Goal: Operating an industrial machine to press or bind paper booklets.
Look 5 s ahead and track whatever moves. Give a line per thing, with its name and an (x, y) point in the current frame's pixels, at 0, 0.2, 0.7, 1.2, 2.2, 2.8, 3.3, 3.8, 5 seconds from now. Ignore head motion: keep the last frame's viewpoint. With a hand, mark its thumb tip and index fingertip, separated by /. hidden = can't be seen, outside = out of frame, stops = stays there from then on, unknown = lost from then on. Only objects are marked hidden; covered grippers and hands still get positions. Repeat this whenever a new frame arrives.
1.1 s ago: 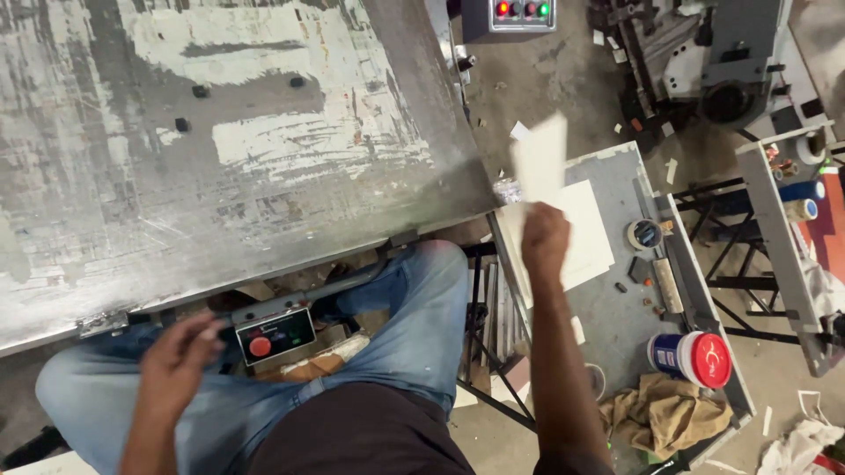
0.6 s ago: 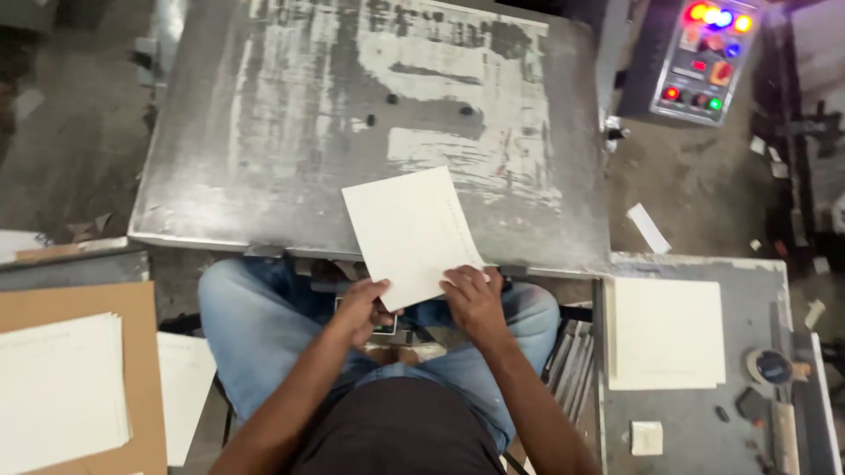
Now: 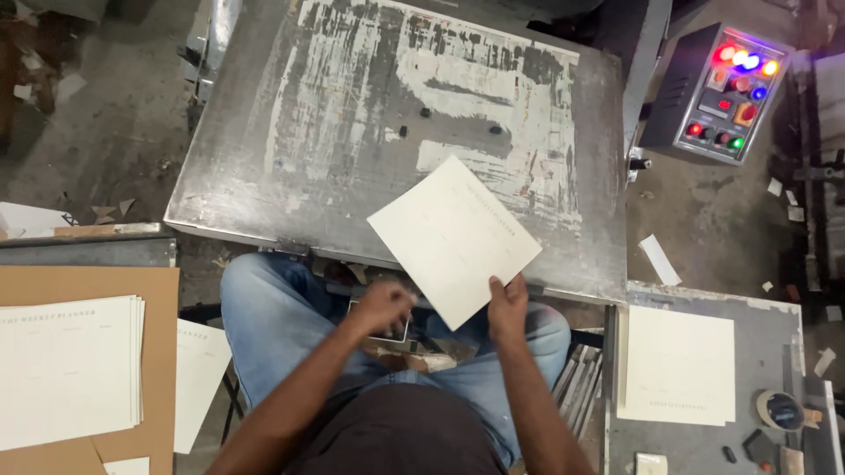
cream weekly planner sheet: (454, 240) (466, 214) (464, 215) (463, 217) (471, 206) (450, 197) (447, 189) stops
left hand: (411, 290)/(410, 290) (392, 209)/(375, 180) (393, 206)/(394, 190) (390, 217)/(391, 206) (387, 183)/(382, 156) (402, 239)/(402, 227) (399, 234)/(393, 212) stops
right hand: (492, 278)/(499, 261) (508, 260)/(510, 245) (506, 247)/(514, 229) (508, 248)/(521, 229) (534, 254)/(530, 249) (491, 249)/(487, 246) (492, 232)/(495, 222) (490, 228)/(492, 215) (489, 223)/(495, 214)

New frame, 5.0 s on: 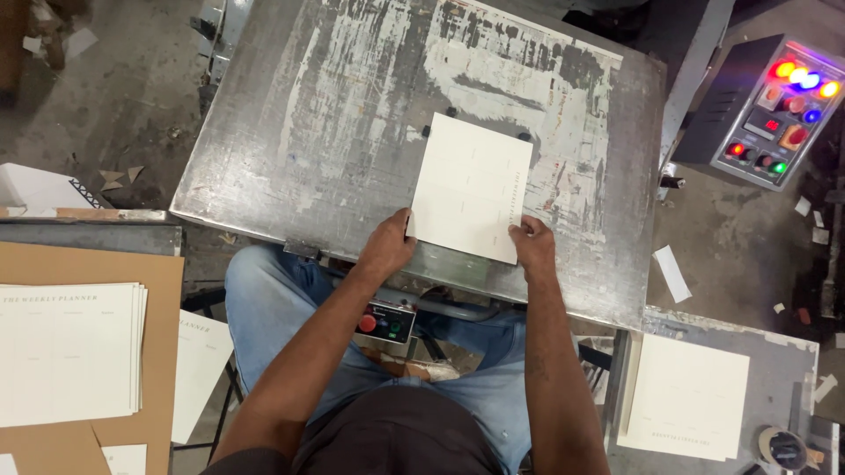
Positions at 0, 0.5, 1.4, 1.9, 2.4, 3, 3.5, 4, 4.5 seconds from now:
left hand: (412, 238)/(408, 211) (412, 238)/(407, 210) (411, 235)/(410, 212) (405, 237)/(398, 207) (411, 239)/(405, 211) (406, 241)/(398, 218) (409, 330)/(409, 320) (390, 356)/(396, 344) (396, 362)/(396, 351)
right hand: (512, 228)/(519, 218) (511, 231)/(517, 219) (500, 267)/(510, 243) (503, 260)/(513, 239) (505, 261)/(513, 242) (504, 263)/(517, 240) (504, 245)/(520, 228) (466, 217)/(485, 193) (468, 213)/(489, 193)

